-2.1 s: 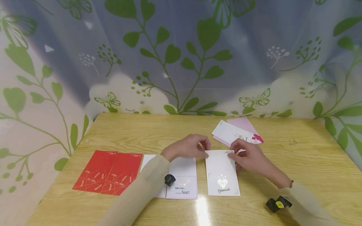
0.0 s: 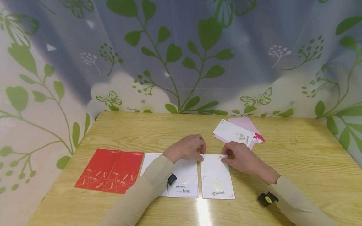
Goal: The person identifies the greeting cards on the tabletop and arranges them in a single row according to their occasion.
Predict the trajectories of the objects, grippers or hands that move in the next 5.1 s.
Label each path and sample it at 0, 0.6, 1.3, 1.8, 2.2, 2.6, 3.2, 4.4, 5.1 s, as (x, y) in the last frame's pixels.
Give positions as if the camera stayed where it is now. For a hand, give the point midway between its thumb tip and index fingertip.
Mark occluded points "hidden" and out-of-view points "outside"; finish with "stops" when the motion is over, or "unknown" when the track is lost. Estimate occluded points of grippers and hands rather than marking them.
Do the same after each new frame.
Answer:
white diamond greeting card: (234, 132) (234, 132) (234, 132) (236, 134) (234, 131) (228, 122) (241, 142) (252, 171) (247, 176)
left hand: (201, 155) (202, 155) (212, 132) (218, 133) (215, 124) (212, 118) (222, 130) (228, 151) (220, 157)
right hand: (221, 156) (221, 156) (228, 149) (239, 148) (240, 147) (243, 144) (254, 132) (253, 147) (248, 154)

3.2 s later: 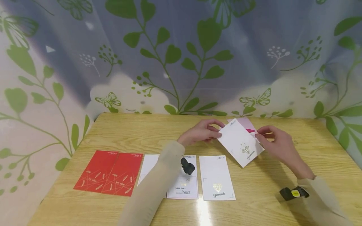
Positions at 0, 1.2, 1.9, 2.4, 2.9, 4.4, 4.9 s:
white diamond greeting card: (240, 143) (251, 172) (247, 177) stops
left hand: (221, 131) (227, 152) (220, 158) (228, 154) (229, 156) (221, 155) (220, 142)
right hand: (253, 133) (252, 148) (248, 155) (248, 154) (249, 155) (247, 156) (248, 153)

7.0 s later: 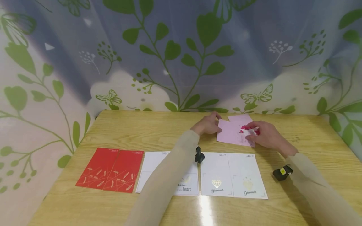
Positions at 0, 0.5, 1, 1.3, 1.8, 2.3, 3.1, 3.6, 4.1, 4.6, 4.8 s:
pink unicorn greeting card: (236, 133) (246, 130) (264, 147) (275, 154) (286, 165) (286, 172) (282, 175) stops
left hand: (220, 124) (230, 116) (247, 128) (252, 137) (262, 145) (264, 151) (261, 153) (259, 154) (259, 154) (259, 152) (253, 141)
right hand: (242, 132) (253, 122) (259, 131) (272, 137) (280, 140) (283, 147) (281, 154) stops

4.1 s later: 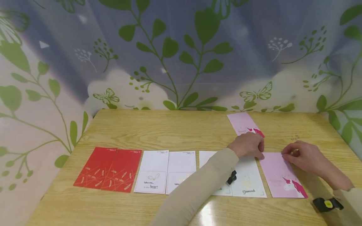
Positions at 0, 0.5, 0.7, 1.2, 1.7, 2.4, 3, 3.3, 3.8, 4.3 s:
pink unicorn greeting card: (244, 126) (244, 126) (244, 126) (244, 126) (248, 127) (245, 127) (258, 122) (267, 119) (281, 132) (307, 154)
left hand: (258, 153) (258, 151) (252, 139) (232, 122) (231, 124) (228, 119) (240, 110) (245, 108) (256, 116) (273, 133)
right hand: (277, 155) (277, 153) (278, 153) (278, 150) (264, 131) (252, 131) (259, 111) (265, 106) (279, 114) (298, 130)

